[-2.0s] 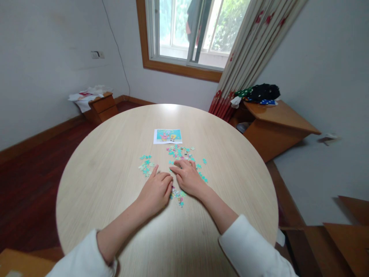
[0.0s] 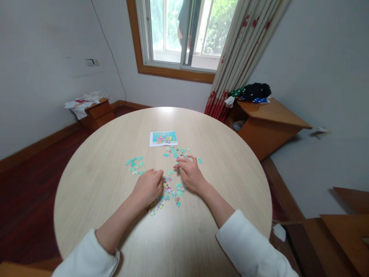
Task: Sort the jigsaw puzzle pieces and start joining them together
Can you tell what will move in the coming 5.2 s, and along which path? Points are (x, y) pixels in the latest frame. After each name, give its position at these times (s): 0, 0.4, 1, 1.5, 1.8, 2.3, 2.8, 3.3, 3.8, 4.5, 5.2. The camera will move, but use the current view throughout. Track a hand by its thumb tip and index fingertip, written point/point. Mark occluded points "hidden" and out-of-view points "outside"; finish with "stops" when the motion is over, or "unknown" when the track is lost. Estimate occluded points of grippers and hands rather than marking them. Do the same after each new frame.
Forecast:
left hand: (158, 178)/(160, 184) (159, 176)/(164, 176) (155, 175)/(161, 176) (159, 179)/(162, 184) (163, 183)/(173, 180) (159, 173)/(165, 170) (167, 172)/(169, 166) (157, 166)/(160, 167) (159, 174)/(166, 172) (161, 176)/(170, 171) (163, 177)/(171, 176)
right hand: (181, 169)/(175, 173) (181, 170)/(173, 169) (180, 172)/(175, 176) (188, 164)/(182, 165) (191, 162)/(185, 165) (189, 163)/(185, 168) (189, 162)/(185, 167) (189, 164)/(184, 169) (184, 168)/(178, 174) (181, 170)/(176, 177) (179, 167)/(173, 171)

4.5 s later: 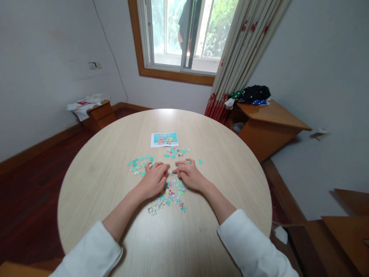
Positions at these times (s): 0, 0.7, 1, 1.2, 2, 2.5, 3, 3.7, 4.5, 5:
left hand: (162, 176)/(171, 171) (164, 177)/(172, 177) (163, 172)/(169, 172) (161, 172)/(167, 170) (161, 174)/(169, 170) (161, 173)/(165, 178) (161, 175)/(168, 176) (161, 174)/(164, 180) (165, 178)/(169, 183) (165, 177)/(167, 184)
right hand: (182, 171)/(177, 177) (180, 167)/(174, 171) (175, 170)/(169, 170) (175, 167)/(169, 168) (180, 163)/(175, 167) (175, 156)/(171, 156) (174, 168)/(171, 172) (189, 173)/(184, 179) (201, 170)/(196, 176) (211, 173)/(206, 177)

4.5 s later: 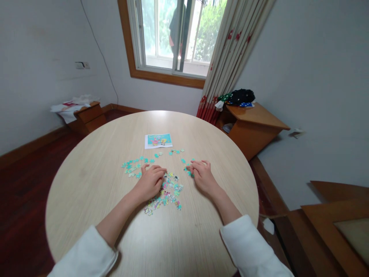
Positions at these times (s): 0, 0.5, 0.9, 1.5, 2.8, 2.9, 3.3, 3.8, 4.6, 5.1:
right hand: (194, 169)/(190, 175) (204, 171)/(199, 176) (201, 173)/(195, 176) (203, 183)/(194, 182) (196, 172)/(191, 162) (198, 174)/(192, 165) (183, 160)/(177, 153) (181, 169)/(175, 165) (189, 191)/(178, 186) (191, 176)/(194, 162)

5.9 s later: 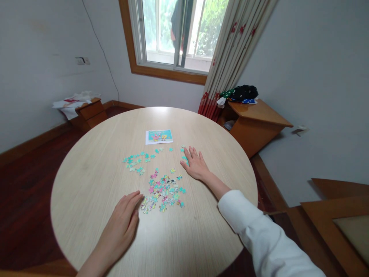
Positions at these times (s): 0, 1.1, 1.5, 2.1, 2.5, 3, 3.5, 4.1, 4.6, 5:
teal puzzle pieces: (137, 162) (124, 163) (112, 168) (115, 166) stops
multicolored puzzle pieces: (165, 191) (165, 191) (165, 191) (165, 191) (159, 190) (173, 169) (176, 172) stops
left hand: (136, 211)/(143, 198) (134, 212)/(144, 197) (133, 212)/(144, 198) (134, 212)/(144, 198) (134, 212)/(145, 198) (137, 216)/(145, 201) (163, 204)/(156, 185) (178, 173)/(170, 161) (161, 174)/(156, 162) (154, 170)/(147, 159)
right hand: (181, 161)/(185, 148) (122, 167)/(129, 153) (114, 155)/(121, 149) (161, 181)/(164, 167) (150, 195)/(151, 176) (173, 164)/(171, 154) (193, 161)/(187, 156) (187, 161)/(185, 154) (186, 157)/(180, 151) (185, 159)/(179, 152)

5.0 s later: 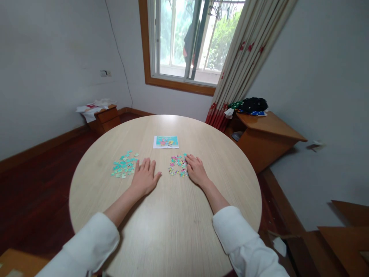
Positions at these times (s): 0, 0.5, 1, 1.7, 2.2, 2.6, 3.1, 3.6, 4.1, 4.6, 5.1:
pale green puzzle piece: hidden hidden hidden hidden hidden hidden hidden (169, 173) (166, 164) (165, 159) (165, 159)
pale patterned puzzle piece: hidden hidden hidden hidden hidden hidden hidden (172, 170) (170, 160) stops
left hand: (160, 172)/(154, 162) (182, 165)/(178, 157) (177, 165)/(176, 158) (156, 161)/(159, 157) (155, 163)/(157, 162) (158, 162)/(158, 164) (160, 162)/(160, 163) (169, 174)/(170, 174) (168, 162)/(167, 164) (168, 162)/(166, 156) (168, 162)/(166, 157)
right hand: (189, 165)/(183, 158) (191, 165)/(185, 159) (190, 163)/(186, 159) (197, 159)/(198, 156) (199, 158)/(197, 161) (175, 168)/(177, 168) (173, 175)/(174, 173) (171, 174)/(172, 172) (169, 163)/(168, 157) (168, 161)/(165, 156) (168, 162)/(164, 156)

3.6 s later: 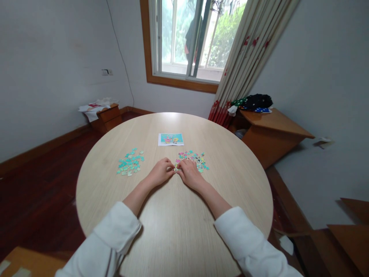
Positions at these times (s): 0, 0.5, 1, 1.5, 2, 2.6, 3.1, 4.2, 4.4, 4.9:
pale green puzzle piece: (175, 170) (172, 161) (171, 156) (171, 156) (171, 155) (170, 155) (170, 155) (167, 156) (164, 155) (163, 154)
pale patterned puzzle piece: (178, 167) (175, 156) (173, 154) (173, 155) (173, 155) (173, 155) (172, 155) (170, 155) (182, 152) (200, 158)
left hand: (175, 171)/(175, 170) (173, 158)/(172, 160) (174, 158)/(172, 153) (174, 158)/(172, 153) (174, 157)/(172, 153) (173, 159)/(171, 153) (173, 159)/(171, 153) (171, 157)/(167, 156) (168, 156)/(165, 155) (166, 154)/(162, 154)
right hand: (177, 171)/(177, 169) (175, 160)/(174, 153) (174, 157)/(170, 152) (174, 158)/(170, 152) (174, 158)/(171, 153) (173, 158)/(171, 153) (173, 159)/(170, 153) (170, 159)/(168, 155) (184, 153)/(181, 151) (200, 159)/(203, 160)

